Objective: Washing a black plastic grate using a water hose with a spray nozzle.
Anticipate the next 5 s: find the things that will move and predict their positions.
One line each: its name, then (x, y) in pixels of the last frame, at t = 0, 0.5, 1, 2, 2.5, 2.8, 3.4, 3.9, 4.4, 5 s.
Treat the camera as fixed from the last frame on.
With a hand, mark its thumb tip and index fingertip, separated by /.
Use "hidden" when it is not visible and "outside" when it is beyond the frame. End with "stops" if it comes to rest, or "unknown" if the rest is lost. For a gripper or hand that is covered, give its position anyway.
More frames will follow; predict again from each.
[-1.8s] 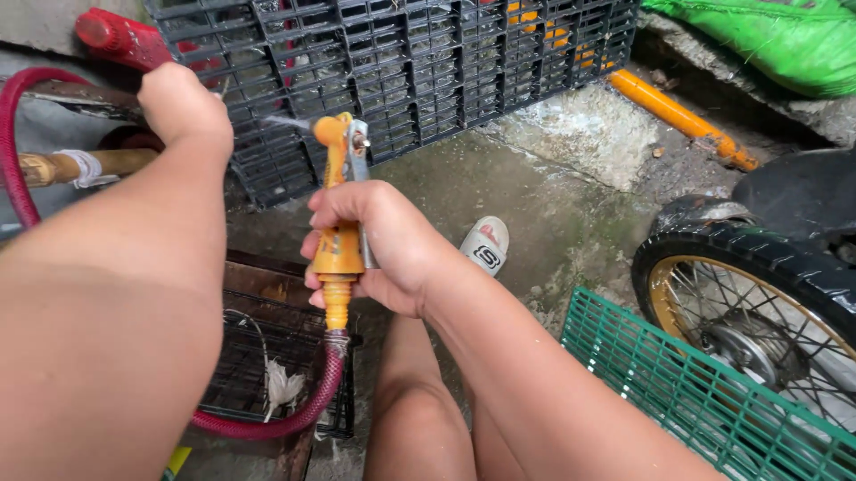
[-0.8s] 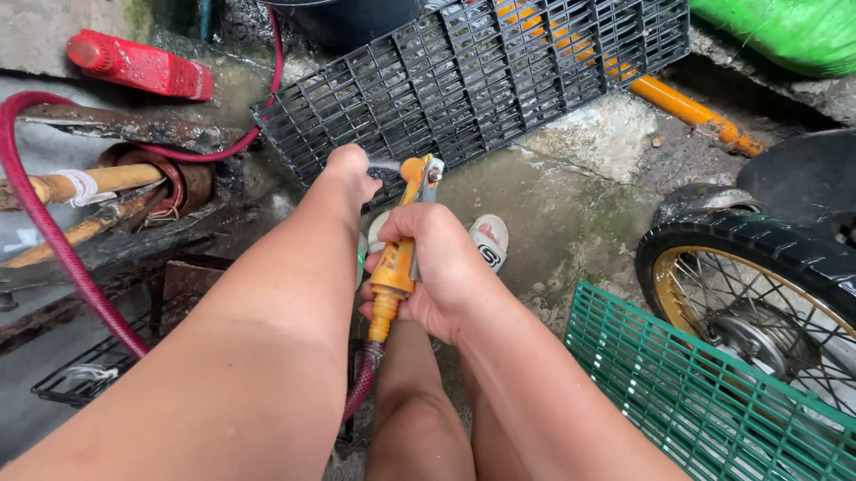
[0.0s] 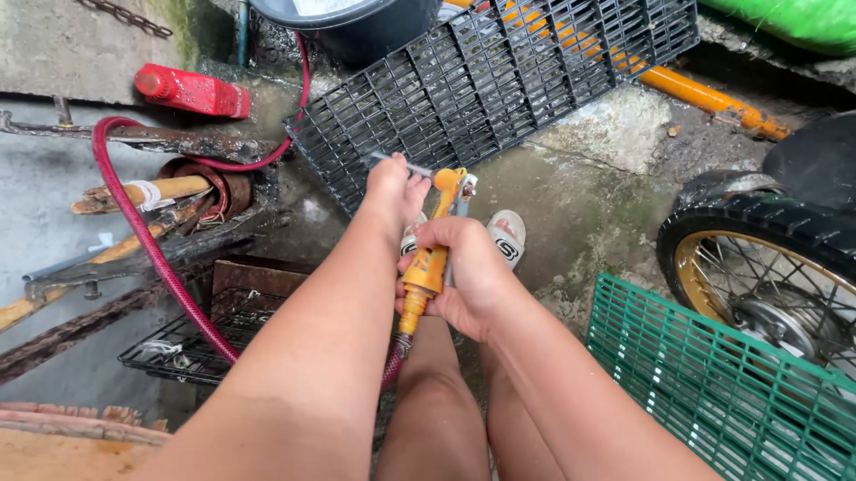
yellow spray nozzle on red hose: (431, 251) (435, 248) (453, 280) (408, 275) (365, 276) (388, 271) (404, 279) (448, 241) (455, 225) (459, 228)
left hand: (399, 155)/(406, 160) (403, 140)/(409, 148) (402, 176)/(408, 190) (367, 224)/(387, 239) (319, 242)/(344, 254) (347, 229)/(360, 250) (365, 226)/(379, 247) (402, 189)/(410, 213) (401, 175)/(430, 195) (403, 176)/(431, 200)
right hand: (426, 232)/(410, 239) (427, 236)/(416, 238) (437, 267)/(424, 273) (385, 291)/(370, 290) (331, 302)/(310, 302) (357, 283)/(348, 287) (374, 299)/(362, 308) (420, 263)/(404, 276) (433, 247)/(400, 239) (439, 252)/(404, 235)

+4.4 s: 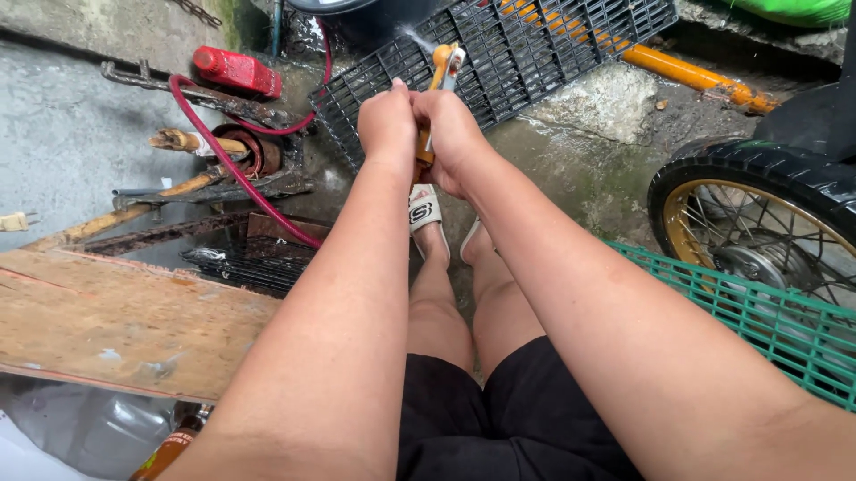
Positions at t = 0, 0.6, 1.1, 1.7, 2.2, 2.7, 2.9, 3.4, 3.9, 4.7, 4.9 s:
yellow spray nozzle on red hose: (433, 110) (435, 111) (473, 104) (484, 92) (534, 82) (521, 104) (469, 136) (470, 173) (467, 193) (500, 184) (496, 188)
left hand: (397, 81)/(419, 101) (398, 79)/(420, 103) (445, 65)/(462, 90) (445, 46)/(471, 75) (505, 29)/(522, 63) (497, 54)/(511, 90) (478, 82)/(485, 113) (498, 113)/(505, 142) (491, 142)/(497, 173) (529, 139)/(532, 165) (521, 143)/(524, 172)
right hand: (411, 106)/(391, 105) (415, 107)/(394, 104) (459, 101)/(443, 103) (468, 93)/(449, 90) (518, 80)/(501, 81) (506, 99)/(488, 93) (464, 117)/(446, 123) (461, 162)/(446, 161) (460, 186)/(438, 186) (490, 176)/(469, 176) (485, 180)/(465, 177)

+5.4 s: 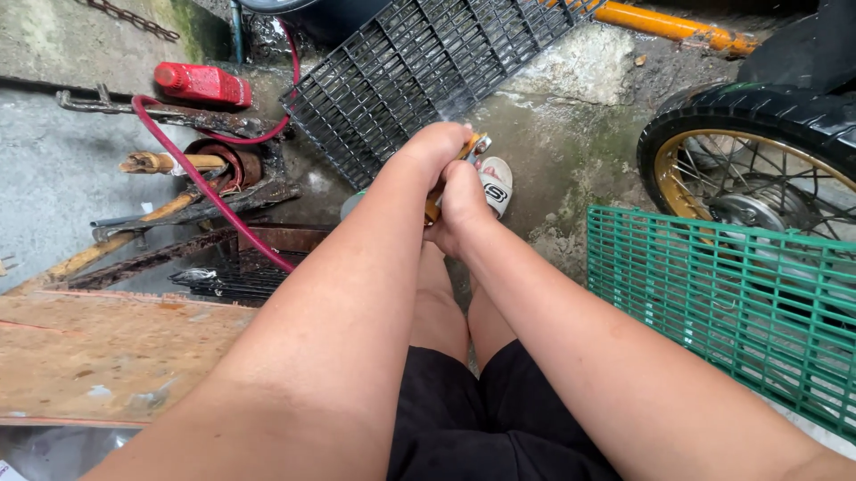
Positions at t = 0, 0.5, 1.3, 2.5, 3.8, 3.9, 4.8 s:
yellow spray nozzle on red hose: (451, 174) (447, 173) (489, 152) (538, 112) (573, 88) (570, 89) (548, 111)
left hand: (472, 128)/(480, 152) (462, 125)/(474, 151) (516, 99)/(521, 131) (573, 59)/(578, 86) (629, 27)/(615, 80) (623, 30)/(614, 78) (587, 61)/(584, 100)
right hand: (435, 169)/(416, 173) (428, 173)/(411, 173) (468, 152)/(463, 150) (520, 104)/(506, 107) (542, 80)/(557, 67) (541, 84)/(550, 73) (524, 109)/(529, 104)

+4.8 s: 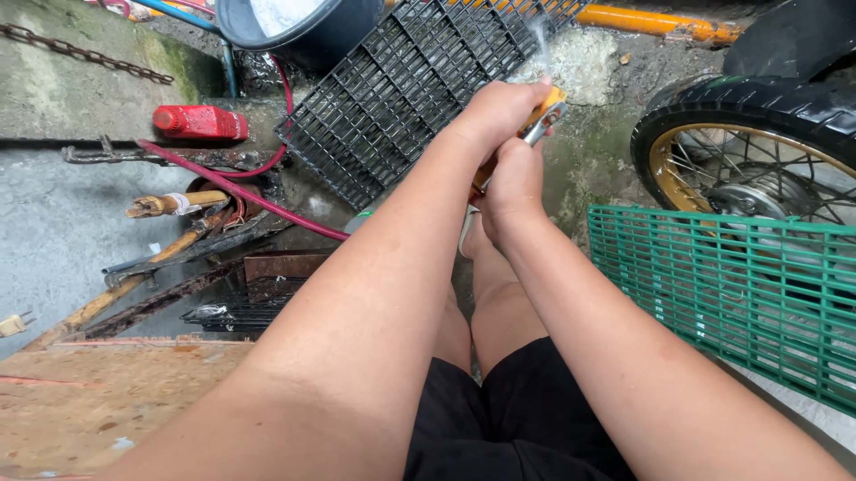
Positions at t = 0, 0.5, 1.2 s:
yellow spray nozzle on red hose: (519, 134) (479, 153) (426, 154)
left hand: (552, 80)/(554, 117) (504, 83)/(503, 112) (373, 82)/(370, 86)
right hand: (494, 137)/(498, 130) (465, 146)/(467, 131) (407, 151)/(412, 148)

